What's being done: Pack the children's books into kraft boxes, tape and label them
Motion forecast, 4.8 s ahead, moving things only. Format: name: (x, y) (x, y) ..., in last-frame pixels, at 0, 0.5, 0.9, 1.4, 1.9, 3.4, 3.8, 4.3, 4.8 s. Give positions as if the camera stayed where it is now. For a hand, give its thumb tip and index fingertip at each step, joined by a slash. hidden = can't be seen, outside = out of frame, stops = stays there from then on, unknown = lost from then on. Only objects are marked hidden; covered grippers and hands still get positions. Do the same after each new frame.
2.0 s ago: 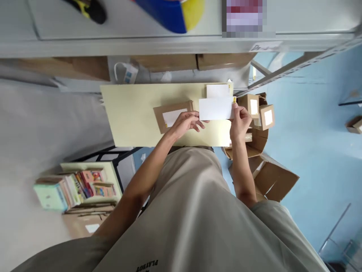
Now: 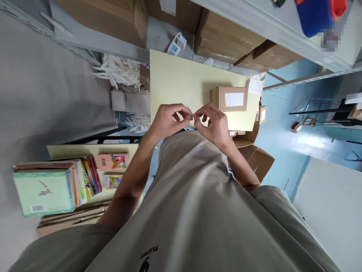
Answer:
white label with yellow mark: (193, 116) (191, 104) (186, 103) (186, 95) (212, 104) (239, 107) (233, 101) (228, 99) (227, 99)
left hand: (192, 119)/(190, 119) (156, 93)/(155, 97) (188, 106)/(184, 105) (153, 83)/(148, 84) unknown
right hand: (191, 115)/(194, 118) (195, 106)/(199, 111) (185, 104)/(190, 110) (196, 102)/(201, 110) (222, 104)/(220, 112) (247, 105)/(242, 111) (243, 101)/(241, 105) (237, 100)/(236, 103) (237, 100)/(235, 102)

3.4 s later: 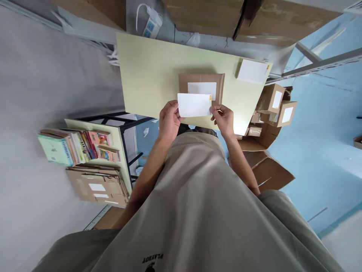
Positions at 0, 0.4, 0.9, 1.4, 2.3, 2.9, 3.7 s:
white label with yellow mark: (195, 105) (198, 96) (201, 92) (202, 92) stops
left hand: (176, 98)/(180, 104) (186, 91)/(183, 97) (190, 88)/(187, 93) (189, 90)/(188, 93) (189, 90)/(189, 93) (188, 90)/(186, 87) (192, 98)/(179, 90)
right hand: (208, 104)/(210, 111) (211, 96)/(213, 103) (216, 94)/(214, 98) (217, 93)/(215, 96) (199, 99)/(198, 101) (191, 87)/(193, 88) (218, 100)/(223, 95)

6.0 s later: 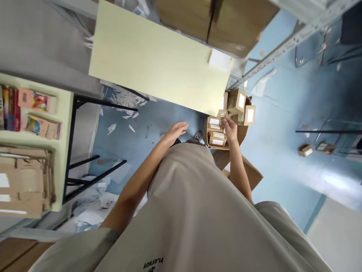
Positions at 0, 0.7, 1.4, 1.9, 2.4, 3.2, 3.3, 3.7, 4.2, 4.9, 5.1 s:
pink children's book with landscape cover: (43, 127) (43, 127) (43, 127) (37, 127) (24, 130) (9, 90) (13, 75) (77, 36) (85, 1) (88, 2) outside
left hand: (189, 125)/(189, 123) (17, 139)/(37, 132) outside/(17, 137) (41, 134)/(43, 134) (20, 137)/(9, 135) outside/(9, 98) outside/(12, 85) (37, 26)/(69, 47) (73, 3)/(90, 17) outside/(83, 10) (79, 4)/(89, 7)
right hand: (223, 118)/(219, 120) (13, 118)/(48, 115) outside/(15, 121) (47, 127)/(48, 128) (32, 128)/(31, 129) outside/(20, 89) outside/(25, 76) (60, 20)/(87, 32) (72, 0)/(90, 14) outside/(107, 0) outside/(88, 3)

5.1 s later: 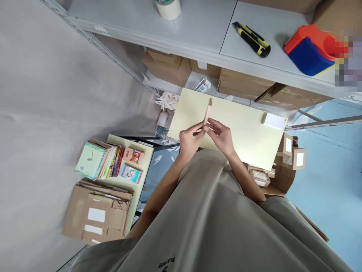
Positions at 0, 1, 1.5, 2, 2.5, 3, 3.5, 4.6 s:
pink children's book with landscape cover: (208, 113) (207, 124) (210, 124) (211, 123) (211, 123) (211, 122) stops
left hand: (208, 128)/(207, 123) (190, 130)/(190, 129) (194, 132)/(193, 130) (194, 131)/(193, 130) (195, 130)/(194, 130) (195, 130)/(194, 129) (195, 129)/(194, 127) (201, 127)/(203, 125)
right hand: (207, 126)/(206, 119) (213, 129)/(210, 127) (216, 130)/(212, 127) (217, 129)/(212, 125) (217, 128)/(212, 124) (218, 128)/(213, 124) (217, 127)/(213, 123) (218, 124)/(212, 120)

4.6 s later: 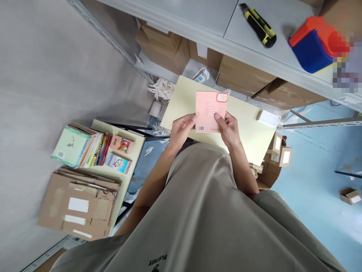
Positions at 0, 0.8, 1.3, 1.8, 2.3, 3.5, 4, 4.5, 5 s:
pink children's book with landscape cover: (211, 112) (211, 116) (206, 124) (200, 118) (200, 121) (171, 122) (187, 123) (186, 95) (186, 95)
left hand: (198, 116)/(200, 115) (200, 122)/(197, 113) (196, 122)/(190, 125) (191, 121)/(189, 115) (180, 116)/(189, 119) unknown
right hand: (216, 114)/(209, 111) (217, 119)/(212, 117) (211, 123)/(213, 122) (214, 121)/(210, 117) (215, 119)/(210, 121) (175, 134)/(172, 136) (192, 125)/(191, 128) (193, 101)/(197, 100) (164, 103)/(165, 104)

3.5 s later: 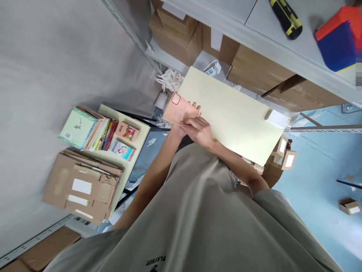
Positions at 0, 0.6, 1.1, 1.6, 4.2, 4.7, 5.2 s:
pink children's book with landscape cover: (180, 111) (193, 117) (196, 87) stops
white foam wrapping sheet: hidden hidden hidden (159, 93) (153, 88) (102, 22) (240, 65)
right hand: (183, 124)/(179, 126) (199, 118)/(197, 121) (202, 94)/(206, 94) (172, 95)/(172, 95) (160, 82)/(160, 82) unknown

